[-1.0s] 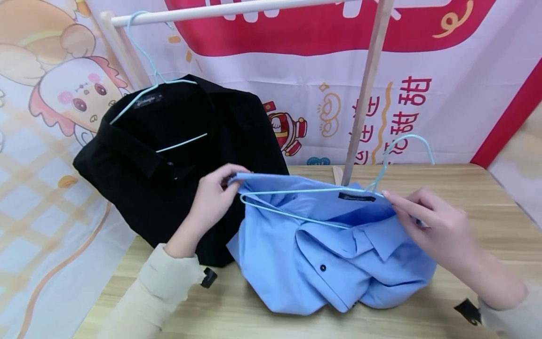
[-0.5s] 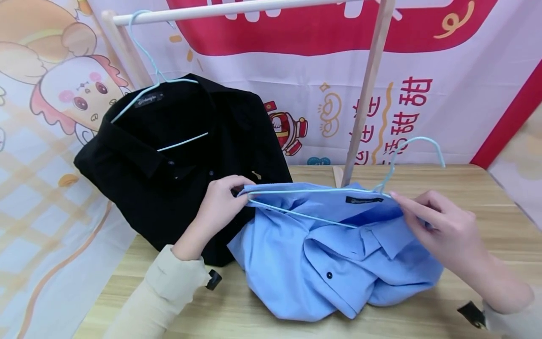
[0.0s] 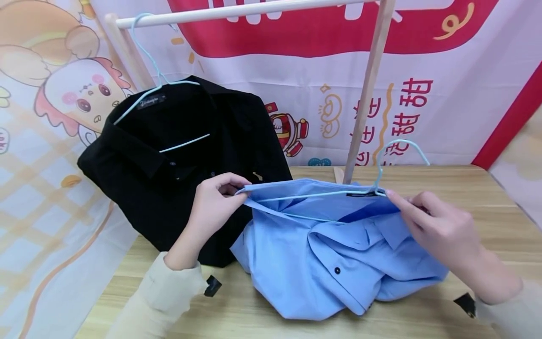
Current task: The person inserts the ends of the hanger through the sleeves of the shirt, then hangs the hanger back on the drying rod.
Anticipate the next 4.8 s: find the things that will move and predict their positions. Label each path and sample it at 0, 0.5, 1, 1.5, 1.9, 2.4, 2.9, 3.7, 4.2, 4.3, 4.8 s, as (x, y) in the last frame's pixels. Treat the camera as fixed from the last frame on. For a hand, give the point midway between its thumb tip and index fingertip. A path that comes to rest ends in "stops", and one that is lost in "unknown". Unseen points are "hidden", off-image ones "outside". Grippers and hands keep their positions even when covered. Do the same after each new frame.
light blue button-up shirt: (340, 245) (339, 244) (344, 246) (342, 254) (337, 236) (348, 228) (324, 209) (330, 230) (329, 240) (325, 241) (317, 242)
light blue wire hanger: (373, 194) (359, 192) (366, 180) (363, 192) (370, 172) (396, 160) (379, 163) (372, 171) (348, 180) (344, 181) (335, 180)
left hand: (244, 188) (246, 194) (291, 244) (261, 202) (258, 174) (248, 189) (210, 135) (225, 194) (260, 198) (268, 198) (287, 193)
right hand: (389, 199) (377, 198) (387, 192) (385, 201) (391, 183) (415, 170) (396, 171) (391, 177) (370, 190) (365, 190) (357, 189)

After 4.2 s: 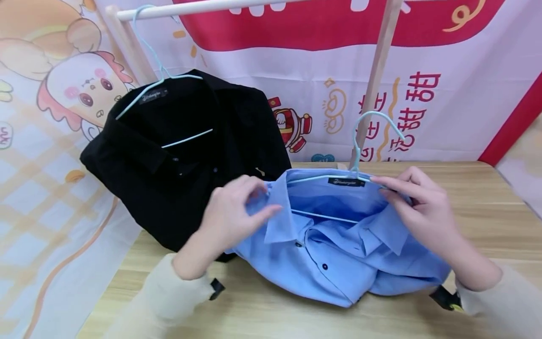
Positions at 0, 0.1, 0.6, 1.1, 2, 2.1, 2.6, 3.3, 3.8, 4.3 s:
light blue button-up shirt: (332, 237) (329, 238) (320, 240) (327, 239) (333, 241) (331, 242) (324, 237) (301, 222) (288, 206) (278, 185)
light blue wire hanger: (352, 177) (349, 178) (339, 177) (353, 172) (357, 173) (351, 175) (331, 169) (287, 138) (266, 116) (248, 88)
left hand: (263, 195) (271, 195) (291, 190) (286, 204) (264, 195) (269, 197) (258, 190) (216, 169) (194, 153) (178, 130)
right hand: (375, 187) (369, 187) (362, 186) (372, 181) (375, 178) (370, 181) (357, 173) (369, 166) (370, 151) (365, 148)

